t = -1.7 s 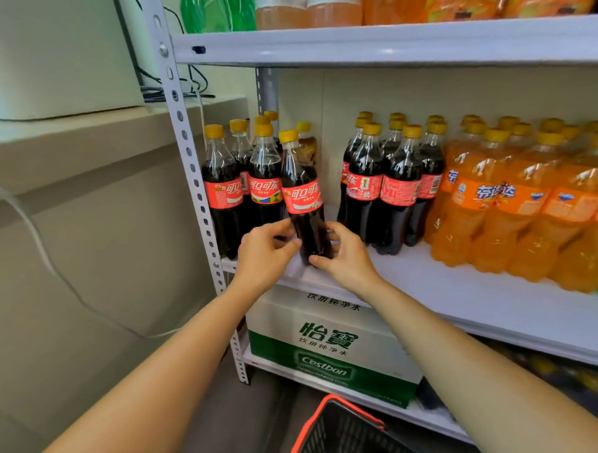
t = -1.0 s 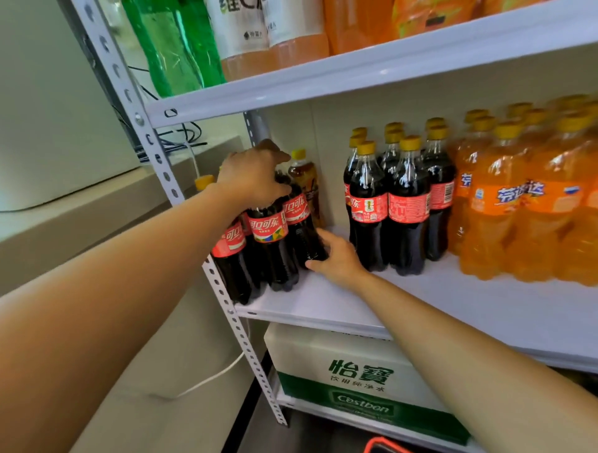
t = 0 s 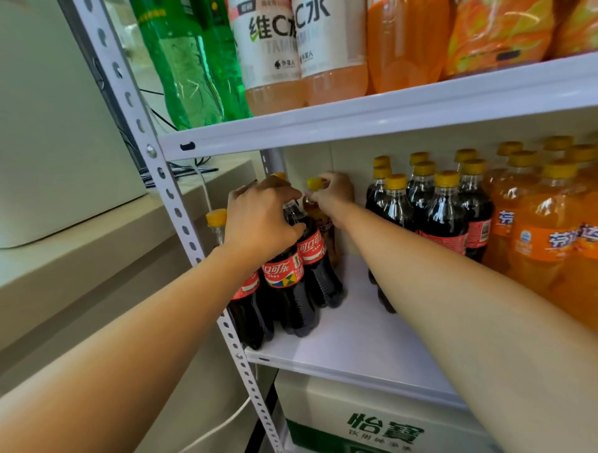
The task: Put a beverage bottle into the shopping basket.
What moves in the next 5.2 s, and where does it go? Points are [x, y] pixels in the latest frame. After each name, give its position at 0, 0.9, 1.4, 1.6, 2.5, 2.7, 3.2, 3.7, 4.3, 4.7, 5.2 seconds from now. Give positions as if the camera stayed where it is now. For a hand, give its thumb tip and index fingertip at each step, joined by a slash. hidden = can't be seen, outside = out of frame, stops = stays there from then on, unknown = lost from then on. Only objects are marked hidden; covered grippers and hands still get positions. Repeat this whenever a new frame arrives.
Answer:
iced tea bottle with yellow label: [322, 224] [402, 293] [551, 410] outside outside outside outside outside outside outside outside
left hand: [305, 219]/[304, 189] [323, 226]/[332, 190] [441, 299]/[426, 264] outside/[516, 352] [558, 418]/[525, 364] [535, 403]/[533, 384] [545, 429]/[518, 372] outside/[528, 375] [551, 448]/[531, 379] outside/[536, 382] [531, 432]/[519, 372]
right hand: [304, 193]/[312, 183] [377, 214]/[383, 192] [491, 253]/[488, 231] [564, 305]/[572, 292] outside outside/[576, 449] outside outside outside outside outside

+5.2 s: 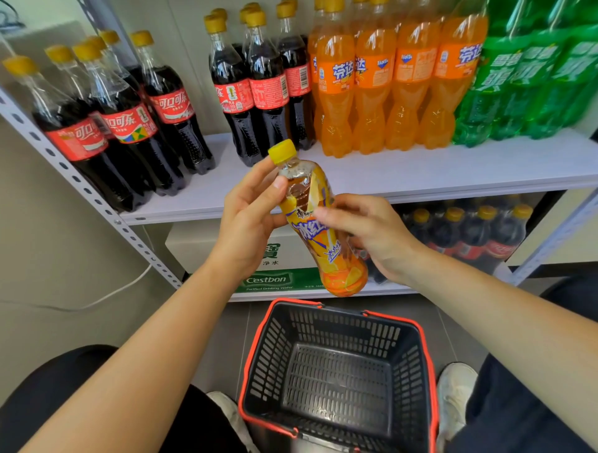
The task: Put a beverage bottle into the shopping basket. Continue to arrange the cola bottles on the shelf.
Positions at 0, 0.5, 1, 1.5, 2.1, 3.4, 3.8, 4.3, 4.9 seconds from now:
iced tea bottle with yellow label: [317, 221] [323, 228] [326, 236] [319, 256] [313, 267] [292, 349] [257, 290] stops
left hand: [283, 181]/[288, 155] [291, 188]/[295, 161] [299, 197]/[301, 159] [308, 202]/[310, 184] [313, 247]/[318, 208] [251, 365]/[260, 329] [260, 350]/[262, 329] [244, 201]/[251, 198] [254, 131]/[236, 112]
right hand: [311, 213]/[313, 216] [311, 216]/[316, 217] [305, 229]/[316, 215] [322, 229]/[307, 229] [317, 285]/[314, 229] [324, 376]/[328, 351] [324, 350]/[316, 333] [299, 179]/[296, 165] [267, 139]/[284, 119]

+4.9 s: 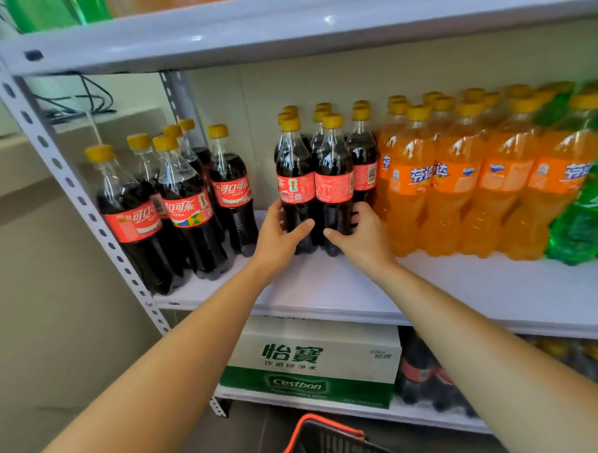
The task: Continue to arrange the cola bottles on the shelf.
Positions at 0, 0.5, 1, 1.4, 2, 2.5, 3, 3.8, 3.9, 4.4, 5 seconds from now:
cola bottle with red label: [296, 190] [284, 208] [309, 216] [308, 223] [314, 218] [318, 218] [319, 221] [330, 219] [335, 217] [382, 232] [371, 247]
left hand: [312, 221]/[294, 199] [296, 237]/[297, 223] [280, 205]/[294, 214] [295, 213]/[283, 184] [284, 188]/[281, 182] [273, 184]/[277, 185] [264, 196]/[288, 205] [275, 186]/[287, 187] [290, 182]/[293, 176] [377, 213]/[367, 180] [351, 182]/[383, 172]
right hand: [325, 230]/[344, 210] [343, 233]/[359, 215] [321, 289]/[319, 246] [350, 268]/[330, 258] [384, 229]/[349, 245] [400, 218]/[351, 261] [380, 253]/[367, 214] [418, 266]/[396, 220] [411, 253]/[397, 216] [365, 260]/[377, 197] [365, 272]/[363, 204]

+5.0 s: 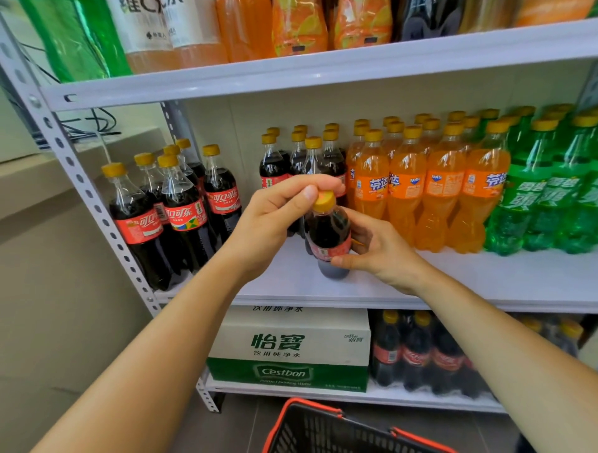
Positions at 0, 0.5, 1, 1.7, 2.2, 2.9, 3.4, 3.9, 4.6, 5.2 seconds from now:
cola bottle with red label: [329, 237] [324, 235] [313, 223] [277, 217] [226, 212] [223, 199] [226, 190] [232, 183] stops
cola bottle with multicolored patch on label: [187, 218] [187, 218] [187, 218] [187, 218] [187, 218] [186, 217] [187, 218] [207, 208] [219, 197] [217, 198]
left hand: [312, 189]/[335, 182] [316, 199]/[312, 184] [295, 183]/[303, 172] [232, 238]/[234, 227] [201, 255]/[171, 225] [203, 261]/[169, 234] [204, 263]/[175, 239] [211, 252]/[197, 229] [219, 255]/[215, 226] [275, 225]/[270, 214]
right hand: [331, 261]/[328, 207] [323, 256]/[323, 203] [312, 247]/[314, 202] [281, 256]/[285, 226] [231, 248]/[241, 221] [226, 232]/[239, 210] [229, 222]/[240, 201] [227, 239]/[235, 218] [232, 230]/[234, 214] [313, 233]/[333, 218]

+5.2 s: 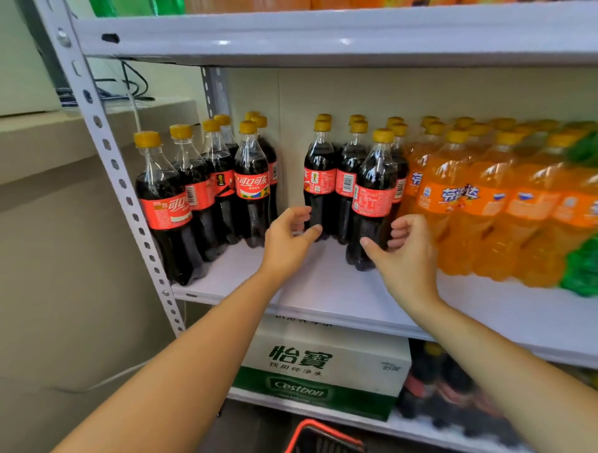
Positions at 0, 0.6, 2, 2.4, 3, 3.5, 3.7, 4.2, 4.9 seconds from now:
cola bottle with red label: [373, 203] [367, 215] [385, 228] [397, 225] [415, 233] [427, 225] [424, 225] [403, 236] [397, 250]
left hand: [316, 227]/[310, 212] [331, 213]/[340, 214] [372, 174]/[372, 167] [396, 201]/[383, 162] [423, 190]/[439, 157] [403, 189]/[393, 164] [380, 190]/[387, 175] [335, 196]/[342, 175] [375, 232]/[371, 222]
right hand: [363, 242]/[391, 228] [381, 223]/[366, 222] [393, 253]/[378, 251] [383, 258]/[390, 217] [385, 263]/[411, 215] [405, 256]/[438, 212] [411, 257]/[444, 214] [402, 269]/[400, 222] [409, 286]/[411, 239]

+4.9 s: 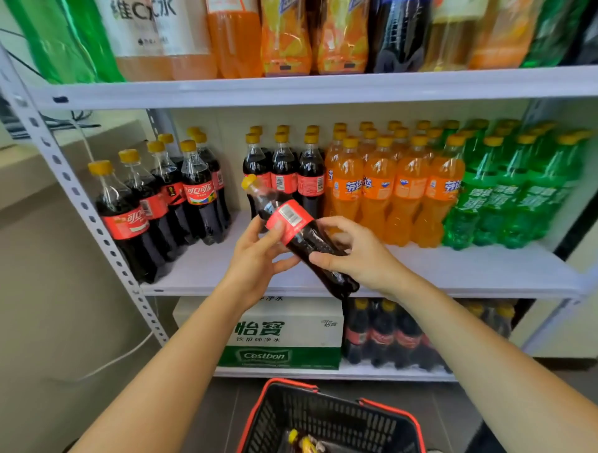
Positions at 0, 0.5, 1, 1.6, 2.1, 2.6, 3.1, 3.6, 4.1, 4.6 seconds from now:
cola bottle with red label: [300, 234] [292, 211] [281, 211] [283, 212] [275, 215] [247, 207] [195, 206] [187, 205] stops
cola bottle with red label: [257, 171] [257, 171] [257, 171] [257, 171] [257, 171] [257, 171] [257, 171] [241, 191] [241, 207] [285, 245]
left hand: [285, 223]/[288, 215] [290, 213]/[286, 201] [269, 204]/[285, 203] [267, 206]/[289, 209] [273, 213]/[277, 205] [263, 232]/[218, 184] [214, 225]/[170, 195] [201, 227]/[159, 195] [245, 234]/[221, 201] [296, 267]/[284, 230]
right hand: [308, 257]/[313, 225] [321, 224]/[317, 207] [308, 223]/[307, 190] [281, 231]/[295, 191] [307, 225]/[300, 207] [276, 260]/[277, 229] [251, 174]/[255, 142] [237, 156]/[243, 145] [254, 161]/[255, 143] [302, 207]/[305, 192]

